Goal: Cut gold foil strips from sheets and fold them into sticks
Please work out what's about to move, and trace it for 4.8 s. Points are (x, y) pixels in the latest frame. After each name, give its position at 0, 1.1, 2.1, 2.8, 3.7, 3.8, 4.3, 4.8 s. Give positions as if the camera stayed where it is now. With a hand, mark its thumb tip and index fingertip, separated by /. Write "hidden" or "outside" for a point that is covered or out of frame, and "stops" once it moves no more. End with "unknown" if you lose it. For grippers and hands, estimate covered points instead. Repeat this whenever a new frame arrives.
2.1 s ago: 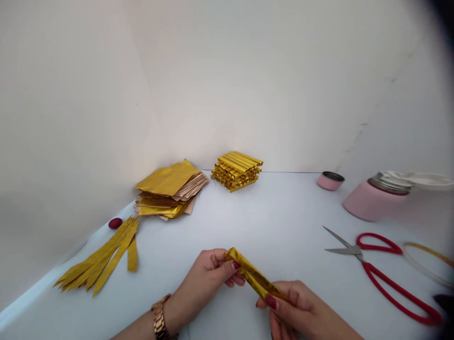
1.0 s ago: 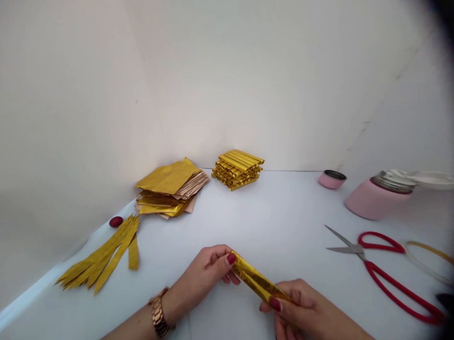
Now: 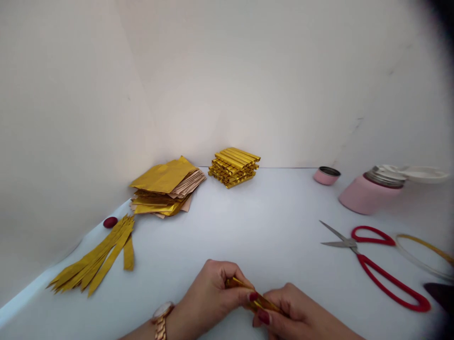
folded gold foil strip: (260, 301) (257, 283) (256, 280) (255, 280) (257, 281) (256, 289) (253, 333) (259, 300)
left hand: (260, 298)/(255, 303) (233, 252)/(228, 272) (226, 243)/(227, 260) (229, 246)/(228, 268) (230, 248)/(231, 266) (232, 254)/(238, 257) outside (261, 303)/(272, 327)
right hand: (255, 309)/(260, 339) (273, 291)/(271, 312) (269, 289)/(268, 309) (269, 292)/(269, 313) (268, 292)/(267, 312) (268, 301)/(268, 321) (280, 331)/outside (273, 280)/(283, 302)

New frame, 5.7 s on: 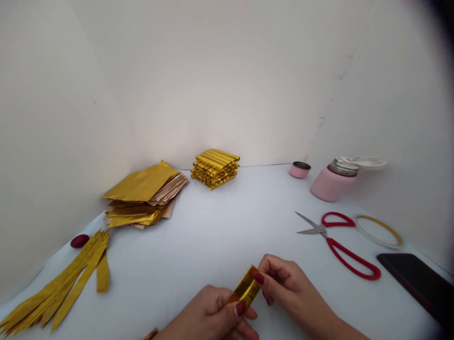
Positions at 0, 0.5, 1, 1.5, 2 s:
folded gold foil strip: (242, 296) (241, 298) (239, 296) (244, 308) (244, 302)
left hand: (243, 300)/(254, 319) (245, 299)/(255, 322) (244, 301)/(247, 322) (230, 316)/(235, 323) (232, 293)/(240, 293)
right hand: (256, 269)/(263, 289) (254, 275)/(251, 282) (254, 266)/(260, 285) (254, 302)/(253, 306) (264, 294)/(254, 301)

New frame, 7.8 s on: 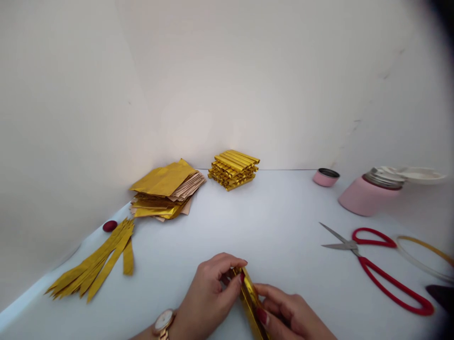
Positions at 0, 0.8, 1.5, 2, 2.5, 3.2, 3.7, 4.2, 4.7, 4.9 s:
folded gold foil strip: (252, 304) (268, 289) (267, 289) (263, 294) (257, 304) (257, 306) (254, 308) (251, 309) (251, 311) (250, 298)
left hand: (239, 275)/(251, 268) outside outside (249, 283)/(252, 259) (249, 271)/(254, 258) (249, 275)/(255, 254) (254, 281)/(255, 256) (254, 277)/(255, 267) (251, 268)/(252, 270) (233, 250)/(235, 251)

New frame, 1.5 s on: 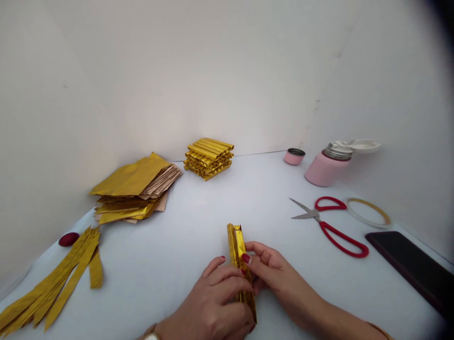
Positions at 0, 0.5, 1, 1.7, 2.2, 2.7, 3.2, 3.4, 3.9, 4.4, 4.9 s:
folded gold foil strip: (242, 269) (237, 275) (233, 285) (233, 287) (229, 290) (227, 291) (226, 294) (225, 281) (242, 258) (235, 262) (241, 261)
left hand: (249, 316)/(256, 329) (223, 268)/(226, 245) (224, 257)/(229, 243) (225, 260)/(230, 239) (229, 265)/(230, 241) (228, 262)/(229, 252) (224, 254)/(226, 255) (207, 240)/(210, 240) (228, 267)/(228, 253) (236, 278)/(244, 250) (234, 272)/(245, 253)
right hand: (241, 255)/(233, 253) (236, 263)/(230, 263) (233, 282)/(227, 276) (232, 288)/(227, 282) (231, 294)/(226, 290) (231, 302)/(222, 294) (233, 304)/(220, 295) (233, 319)/(218, 270) (253, 250)/(248, 234) (260, 249)/(259, 245) (263, 254)/(264, 263)

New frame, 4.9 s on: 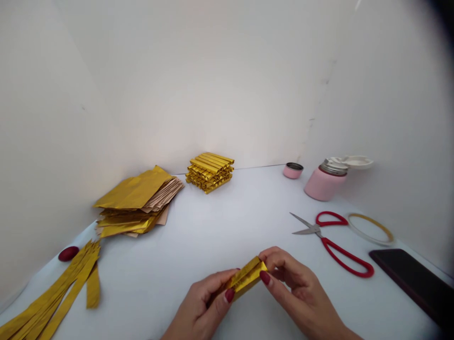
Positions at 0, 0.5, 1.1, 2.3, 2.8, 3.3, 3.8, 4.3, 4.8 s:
left hand: (236, 291)/(247, 271) (236, 293)/(245, 273) (235, 290)/(244, 270) (231, 290)/(242, 269) (230, 287)/(239, 265) (230, 288)/(237, 264) (230, 288)/(237, 265) (233, 290)/(244, 269) (233, 292)/(244, 269)
right hand: (264, 272)/(266, 282) (262, 273)/(263, 286) (265, 272)/(256, 264) (260, 271)/(262, 283) (258, 269)/(255, 268) (263, 269)/(257, 270) (263, 265)/(256, 271) (263, 271)/(262, 286) (262, 272)/(260, 284)

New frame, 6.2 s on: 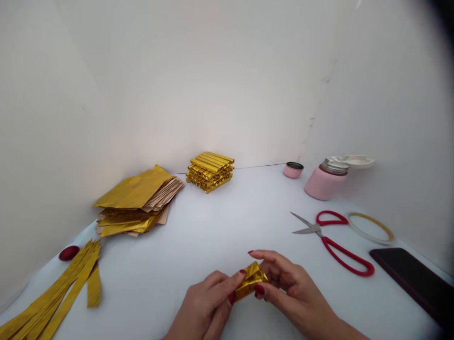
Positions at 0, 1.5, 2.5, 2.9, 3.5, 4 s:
folded gold foil strip: (240, 286) (221, 290) (218, 293) (220, 290) (220, 291) (216, 294)
left hand: (226, 297)/(248, 273) (239, 298)/(250, 286) (240, 305)/(250, 290) (233, 301)/(244, 298) (236, 300)/(246, 298) (241, 302)/(248, 301)
right hand: (257, 284)/(249, 258) (250, 301)/(249, 322) (249, 301)/(252, 324) (246, 296)/(248, 304) (246, 296)/(247, 310) (246, 286)/(247, 304)

